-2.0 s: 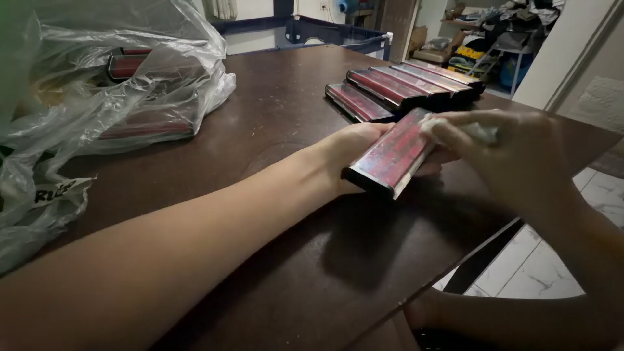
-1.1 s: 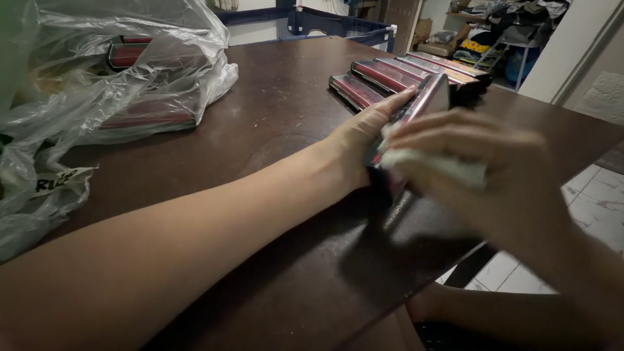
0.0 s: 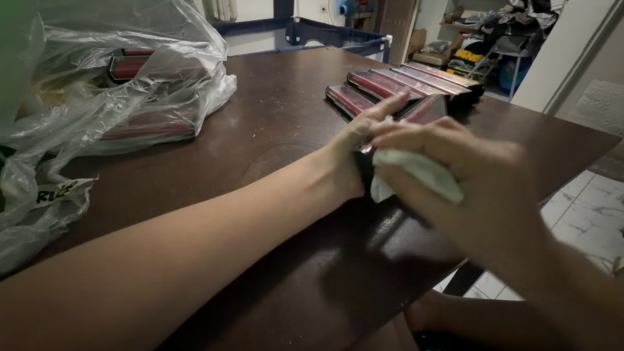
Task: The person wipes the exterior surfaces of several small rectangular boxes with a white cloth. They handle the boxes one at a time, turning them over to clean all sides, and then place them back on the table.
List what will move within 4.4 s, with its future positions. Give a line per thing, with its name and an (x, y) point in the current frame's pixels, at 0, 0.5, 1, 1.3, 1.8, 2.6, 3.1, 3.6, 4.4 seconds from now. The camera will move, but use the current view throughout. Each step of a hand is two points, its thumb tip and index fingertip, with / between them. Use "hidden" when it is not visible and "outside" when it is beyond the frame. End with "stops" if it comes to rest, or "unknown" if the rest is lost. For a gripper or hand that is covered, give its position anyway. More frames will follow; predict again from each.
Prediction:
red and black rectangular box: (409, 125) (367, 146) (403, 157) (413, 164) (396, 133) (380, 145) (385, 143) (384, 149) (383, 139)
white cloth: (411, 171) (420, 169) (442, 137) (461, 123) (429, 130) (412, 139) (421, 153) (403, 123) (411, 118)
left hand: (401, 101)/(427, 114) (395, 111)/(413, 114) (405, 133)/(429, 130) (411, 122)/(442, 138) (402, 93)/(425, 116) (392, 107)/(421, 109) (386, 115)/(415, 121) (401, 116)/(426, 116) (405, 117)/(425, 124)
right hand: (386, 176)/(384, 146) (389, 176)/(379, 123) (424, 145)/(414, 128) (460, 134)/(456, 116) (430, 121)/(429, 102) (429, 142)/(412, 121) (418, 142)/(420, 133) (416, 136)/(401, 123) (428, 135)/(404, 115)

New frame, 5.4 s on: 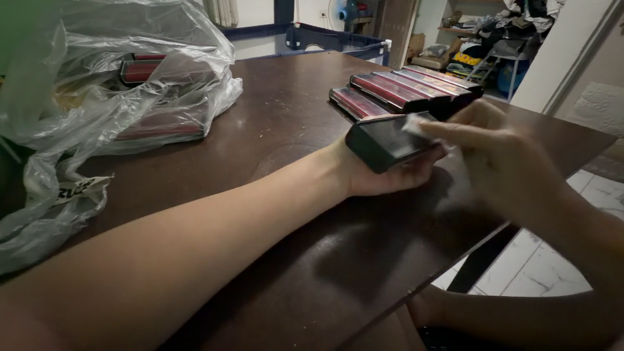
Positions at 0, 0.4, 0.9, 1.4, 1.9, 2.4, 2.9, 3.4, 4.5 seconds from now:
red and black rectangular box: (392, 140) (398, 142) (394, 146) (395, 139) (400, 143) (390, 155) (387, 146) (378, 135) (403, 139)
white cloth: (419, 127) (443, 167) (434, 159) (447, 166) (441, 144) (414, 149) (393, 144) (386, 148) (399, 150)
left hand: (408, 121)/(432, 128) (405, 122)/(430, 123) (411, 117)/(437, 127) (409, 121)/(433, 129) (414, 125)/(435, 131) (414, 114)/(432, 117) (405, 126)/(434, 132) (420, 111)/(445, 117) (411, 119)/(436, 128)
right hand: (457, 146)/(417, 128) (464, 160)/(432, 149) (452, 158)/(430, 161) (454, 162)/(435, 152) (449, 157)/(426, 131) (431, 173)/(398, 140) (414, 177)/(382, 154) (401, 177)/(373, 159) (432, 179)/(404, 150)

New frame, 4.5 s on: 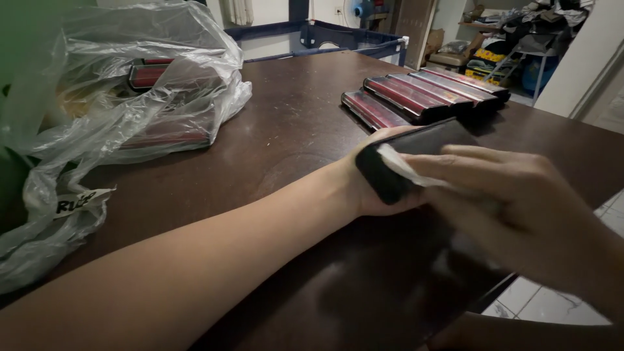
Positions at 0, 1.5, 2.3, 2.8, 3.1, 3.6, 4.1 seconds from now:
red and black rectangular box: (414, 153) (431, 159) (423, 152) (418, 155) (417, 155) (415, 160) (415, 160)
white cloth: (409, 170) hidden (537, 176) (534, 178) (526, 184) (465, 154) (483, 170)
left hand: (424, 131)/(452, 142) (438, 119)/(478, 138) (434, 117)/(477, 133) (438, 124)/(478, 140) (436, 123)/(475, 140) (436, 118)/(461, 135) (428, 119)/(460, 137)
right hand: (448, 204)/(416, 169) (520, 142)/(504, 132) (504, 137)/(486, 119) (503, 148)/(489, 145) (494, 149)/(481, 134) (477, 174)/(457, 145) (488, 173)/(473, 134)

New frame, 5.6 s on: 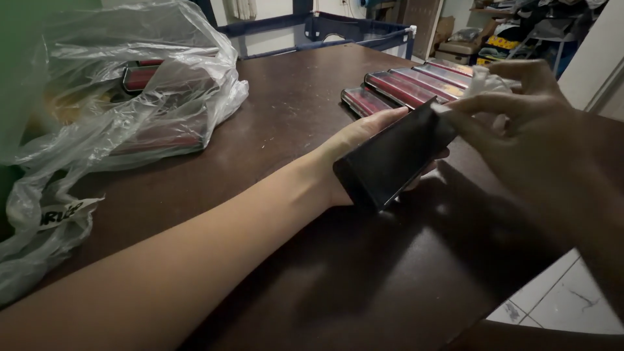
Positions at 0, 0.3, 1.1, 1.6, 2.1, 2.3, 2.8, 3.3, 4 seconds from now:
red and black rectangular box: (396, 156) (379, 157) (390, 160) (393, 154) (390, 158) (385, 156) (383, 160) (372, 163) (389, 157)
white cloth: (485, 98) (416, 122) (439, 137) (475, 141) (386, 143) (439, 113) (446, 112) (418, 127) (456, 131)
left hand: (416, 108)/(443, 128) (399, 103)/(433, 111) (407, 107)/(434, 126) (415, 108)/(439, 134) (394, 102)/(425, 115) (404, 105)/(431, 122) (399, 109)/(427, 125) (397, 105)/(423, 119) (410, 101)/(425, 134)
right hand: (451, 130)/(456, 119) (398, 159)/(404, 153) (406, 164)/(454, 87) (470, 125)/(482, 111) (395, 189)/(376, 189) (445, 148)/(430, 122) (412, 152)/(409, 126) (394, 158)/(386, 145) (449, 137)/(437, 113)

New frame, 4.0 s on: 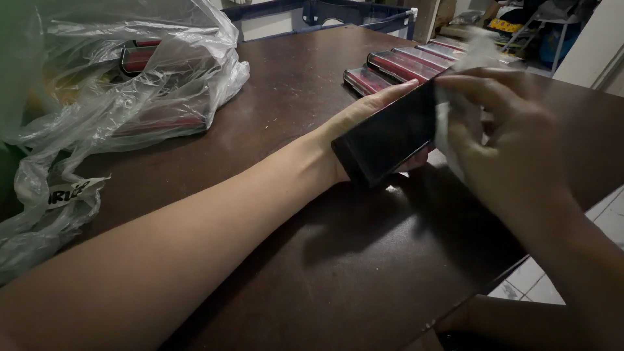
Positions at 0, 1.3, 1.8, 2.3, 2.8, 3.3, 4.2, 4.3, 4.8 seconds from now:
red and black rectangular box: (395, 135) (399, 130) (389, 132) (410, 132) (416, 165) (422, 118) (415, 122) (412, 133) (389, 97)
white cloth: (463, 107) (389, 151) (409, 144) (477, 124) (440, 102) (374, 178) (378, 164) (381, 138) (457, 105)
left hand: (417, 77)/(431, 110) (407, 84)/(432, 105) (412, 85)/(437, 98) (424, 83)/(445, 103) (408, 105)/(441, 114) (407, 95)/(443, 112) (405, 95)/(432, 122) (407, 88)/(425, 122) (366, 75)/(391, 81)
right hand: (455, 114)/(443, 90) (379, 188)/(374, 168) (393, 164)/(396, 154) (500, 101)/(480, 84) (440, 153)/(417, 124) (400, 244)/(356, 202) (398, 195)/(362, 191) (401, 164)/(378, 161) (463, 107)/(456, 85)

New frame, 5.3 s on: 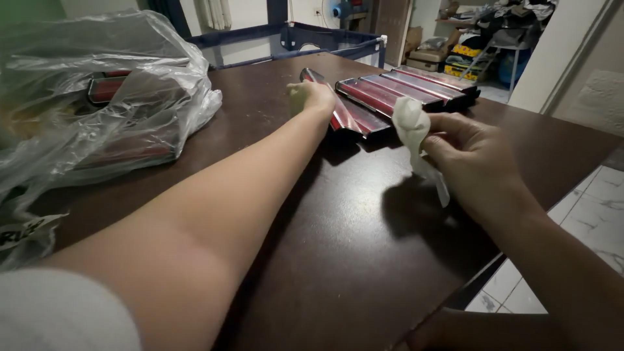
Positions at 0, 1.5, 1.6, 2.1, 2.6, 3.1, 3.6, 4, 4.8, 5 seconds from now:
red and black rectangular box: (330, 103) (344, 101) stops
white cloth: (416, 135) (212, 83) (205, 80) (205, 112) (251, 97) (329, 37) (336, 128) (354, 147) (361, 153) (352, 178)
red and black rectangular box: (125, 88) (125, 88) (125, 88) (126, 76) (115, 71) (265, 29) (347, 181) (337, 161) (330, 182) (328, 186)
left hand: (314, 86)/(309, 95) (138, 105)/(125, 94) (156, 119)/(130, 99) (116, 109)/(128, 75) (143, 97)/(121, 49) outside (336, 108)/(366, 113) (348, 105)/(369, 105) (357, 129)/(377, 133) (352, 128)/(373, 135)
right hand: (424, 137)/(415, 120) (217, 74)/(208, 71) (205, 77)/(198, 77) (205, 102)/(198, 101) (255, 81)/(245, 78) outside (350, 154)/(337, 144) (359, 153)/(358, 140) (359, 163)/(355, 154) (350, 178)/(346, 167)

